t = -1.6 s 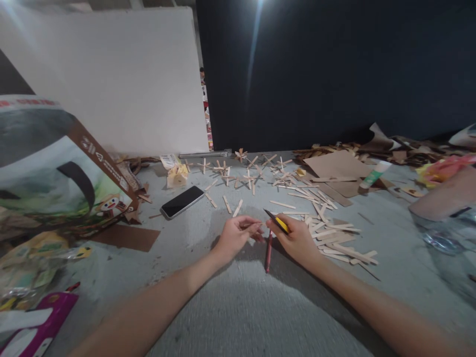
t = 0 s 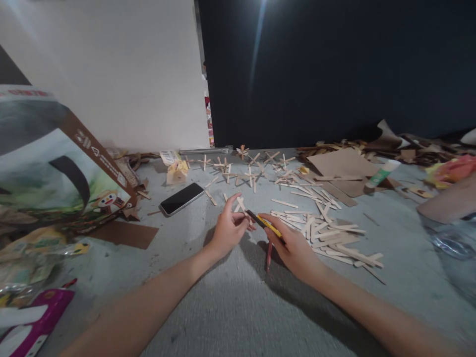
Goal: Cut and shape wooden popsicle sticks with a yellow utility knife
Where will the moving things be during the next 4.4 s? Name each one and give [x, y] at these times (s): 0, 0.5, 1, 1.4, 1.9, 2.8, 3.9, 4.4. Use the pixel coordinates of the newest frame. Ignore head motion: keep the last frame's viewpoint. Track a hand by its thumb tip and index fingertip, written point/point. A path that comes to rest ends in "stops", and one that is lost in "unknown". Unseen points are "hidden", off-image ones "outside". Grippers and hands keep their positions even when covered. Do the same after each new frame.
yellow utility knife: [266, 224] [266, 224] [263, 226] [258, 221] stops
left hand: [256, 218]/[243, 196] [255, 218]/[243, 197] [253, 218]/[248, 205] [244, 215]/[242, 200] [241, 214]/[240, 199] [241, 214]/[240, 201] [244, 216]/[243, 202] [246, 217]/[242, 202]
right hand: [267, 229]/[256, 218] [267, 230]/[257, 218] [269, 238]/[262, 228] [267, 233]/[253, 217] [269, 239]/[254, 213] [268, 234]/[253, 215] [267, 238]/[251, 217] [266, 238]/[250, 218]

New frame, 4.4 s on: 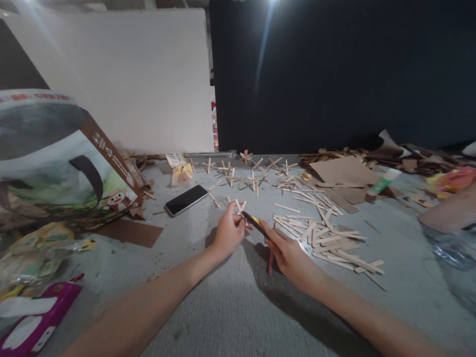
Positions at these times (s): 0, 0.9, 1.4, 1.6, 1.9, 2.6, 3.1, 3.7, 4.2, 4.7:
short wooden popsicle stick piece: [240, 209] [240, 212] [241, 212] [241, 211] [241, 211] [240, 213] [222, 204] [239, 209] [240, 205] [241, 205]
left hand: [249, 219]/[246, 205] [247, 222]/[245, 200] [247, 223]/[245, 200] [248, 224]/[245, 199] [248, 223]/[245, 199] [245, 220]/[247, 201] [235, 205]/[229, 195] [253, 214]/[240, 196] stops

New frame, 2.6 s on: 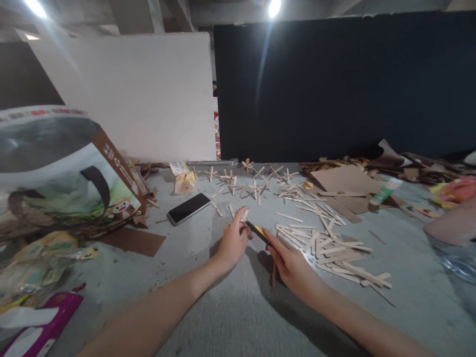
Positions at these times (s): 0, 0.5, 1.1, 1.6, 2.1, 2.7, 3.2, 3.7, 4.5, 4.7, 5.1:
short wooden popsicle stick piece: [243, 222] [225, 213] [242, 218] [243, 214] [244, 214] [243, 214] [245, 216] [246, 218] [242, 216] stops
left hand: [248, 229]/[250, 209] [238, 214]/[232, 204] [256, 224]/[243, 205] [257, 224]/[243, 205] [257, 223]/[243, 207] [257, 223]/[245, 210] [257, 226]/[250, 214] [255, 229]/[251, 216] [252, 226]/[247, 214] stops

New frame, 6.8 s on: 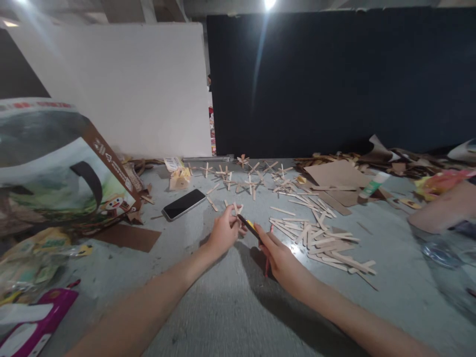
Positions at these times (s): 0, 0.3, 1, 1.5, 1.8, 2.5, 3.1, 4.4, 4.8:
yellow utility knife: [251, 226] [251, 226] [252, 227] [252, 227] [252, 227] [255, 224] [260, 232] [257, 236] [264, 233]
left hand: [244, 220]/[243, 209] [244, 219]/[244, 208] [245, 219]/[244, 207] [247, 220]/[244, 208] [248, 220]/[243, 210] [242, 218]/[241, 202] [247, 221]/[254, 205] [248, 216]/[240, 197] [249, 214]/[239, 196]
right hand: [265, 247]/[250, 224] [265, 251]/[250, 225] [268, 254]/[252, 224] [267, 254]/[251, 224] [267, 253]/[250, 224] [264, 237]/[253, 223] [263, 244]/[253, 226] [259, 250]/[250, 230] [264, 244]/[256, 227]

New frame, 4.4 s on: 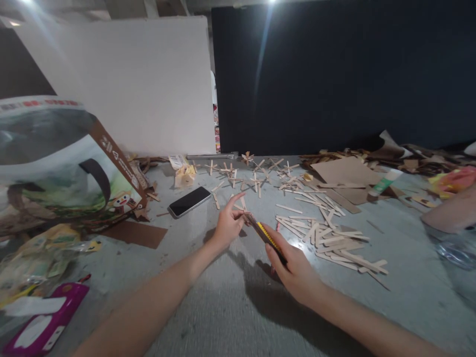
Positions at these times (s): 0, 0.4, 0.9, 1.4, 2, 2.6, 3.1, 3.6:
yellow utility knife: [264, 233] [271, 231] [278, 222] [281, 221] [294, 216] [291, 216] [288, 215] [278, 220]
short wooden popsicle stick piece: [243, 205] [245, 207] [254, 218] [263, 226] [261, 227] stops
left hand: [254, 213]/[246, 194] [256, 211]/[244, 193] [261, 227]/[259, 206] [259, 235]/[267, 225] [262, 233]/[270, 227] [262, 240]/[266, 221] [263, 244]/[264, 224] [264, 247]/[264, 224]
right hand: [266, 247]/[257, 227] [271, 242]/[262, 225] [278, 234]/[273, 219] [278, 229]/[275, 218] [285, 226]/[289, 213] unknown

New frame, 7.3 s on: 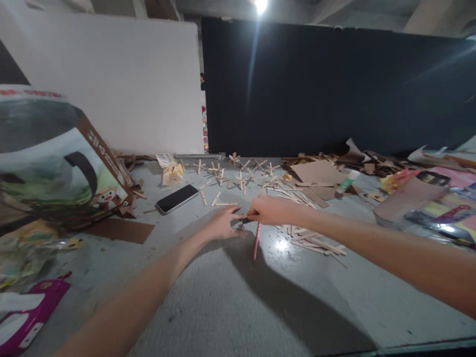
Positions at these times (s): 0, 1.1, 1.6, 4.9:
right hand: [251, 217]/[255, 226] [254, 219]/[247, 218] [248, 218]/[253, 224] [246, 222]/[245, 224]

